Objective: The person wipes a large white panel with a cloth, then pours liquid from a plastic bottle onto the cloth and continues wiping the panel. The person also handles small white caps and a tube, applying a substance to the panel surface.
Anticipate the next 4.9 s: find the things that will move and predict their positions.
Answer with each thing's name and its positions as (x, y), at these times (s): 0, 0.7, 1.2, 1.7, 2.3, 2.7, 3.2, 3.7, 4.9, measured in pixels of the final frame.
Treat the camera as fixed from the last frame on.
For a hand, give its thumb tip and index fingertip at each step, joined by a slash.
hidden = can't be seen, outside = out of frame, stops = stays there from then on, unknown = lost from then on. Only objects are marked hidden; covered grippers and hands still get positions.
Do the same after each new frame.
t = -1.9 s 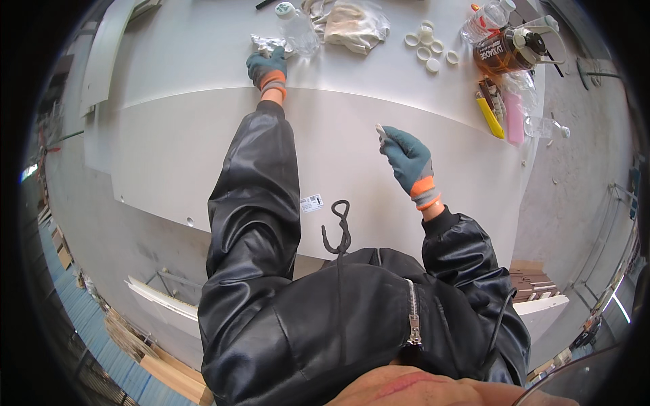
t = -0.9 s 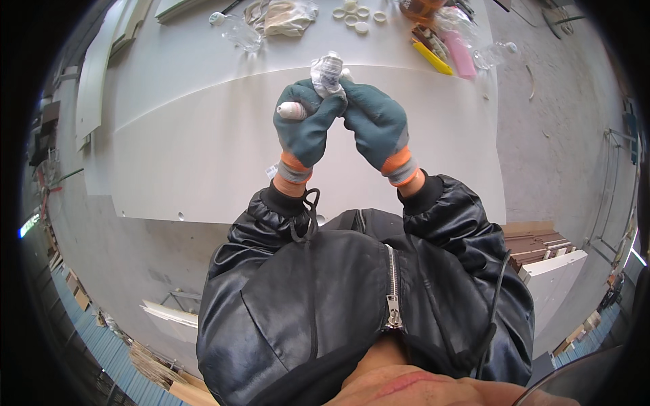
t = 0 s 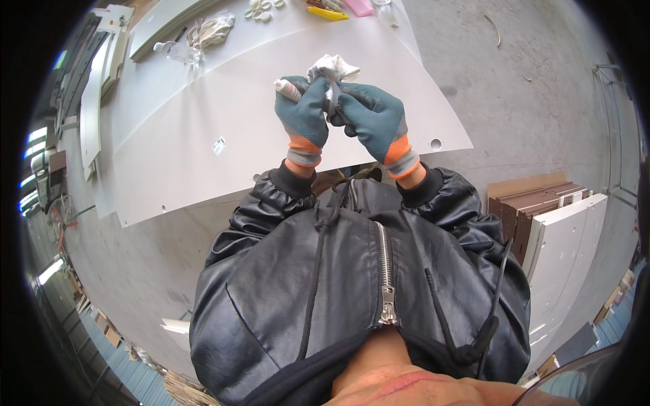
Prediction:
small crumpled white cloth: (332, 71) (334, 79) (308, 74) (294, 60) (234, 32) (220, 25) stops
small white tube: (288, 89) (297, 109) (277, 82) (255, 77) (207, 39) (201, 52) (246, 65) (272, 59) (267, 186)
thin metal scraper blade: (335, 95) (351, 110) (319, 95) (297, 77) (301, 48) (283, 13) stops
left hand: (324, 92)/(324, 78) (336, 101)/(328, 110) (298, 77)/(287, 87) (283, 73)/(274, 79) (228, 28)/(223, 34) (218, 45)/(208, 52) (267, 60)/(263, 66) (293, 58)/(286, 63) (281, 180)/(281, 162)
right hand: (342, 99)/(333, 95) (363, 115)/(354, 110) (330, 103)/(327, 94) (298, 78)/(296, 74) (301, 47)/(299, 46) (304, 24)/(309, 21) (406, 31)/(411, 25) (404, 30)/(406, 29) (303, 188)/(294, 180)

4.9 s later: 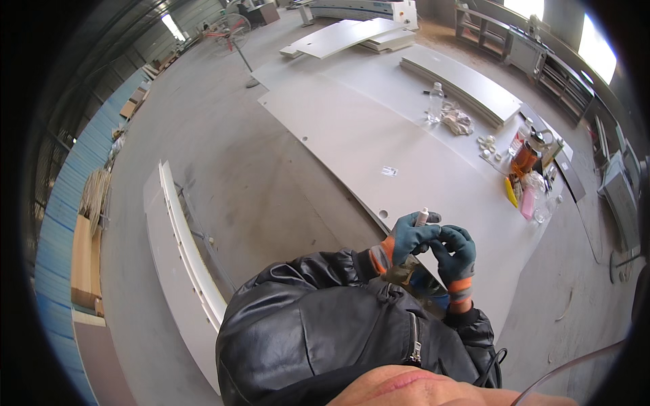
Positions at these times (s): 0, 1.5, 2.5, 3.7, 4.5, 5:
small white tube: (421, 218) (349, 211) (373, 229) (439, 250) (450, 208) (450, 192)
left hand: (436, 224)/(439, 219) (358, 216)/(361, 203) (378, 245)/(386, 248) (444, 256)/(440, 252) (449, 216)/(461, 195) (445, 194)/(464, 185)
right hand: (436, 242)/(440, 233) (355, 206)/(359, 200) (386, 229)/(384, 222) (450, 250)/(454, 250) (460, 206)/(451, 222) (455, 195)/(446, 200)

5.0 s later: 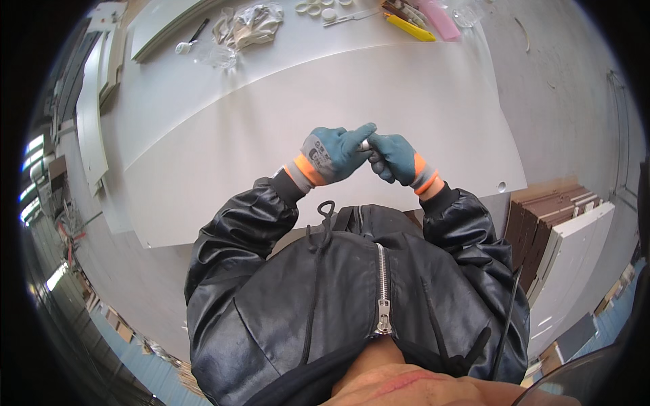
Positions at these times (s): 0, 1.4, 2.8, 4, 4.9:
left hand: (361, 152)/(371, 124) (302, 57)/(286, 39) (390, 145)/(374, 126) unknown
right hand: (370, 135)/(370, 156) (391, 163)/(395, 158) (521, 191)/(519, 187) (512, 183)/(520, 182) (513, 191)/(503, 191)

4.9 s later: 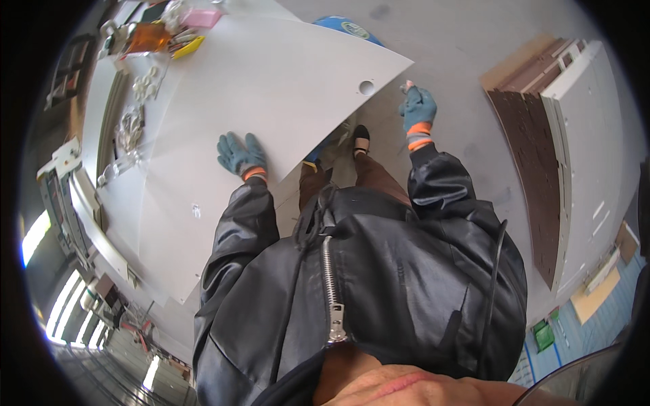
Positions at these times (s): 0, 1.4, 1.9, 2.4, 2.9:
left hand: (251, 136)/(229, 134) (265, 185)/(239, 176) (229, 266)/(202, 247) (198, 270)/(191, 263) (201, 259)/(204, 262)
right hand: (410, 82)/(401, 90) (273, 145)/(253, 138) (228, 258)/(223, 245) (189, 238)/(198, 254) (164, 240)/(177, 259)

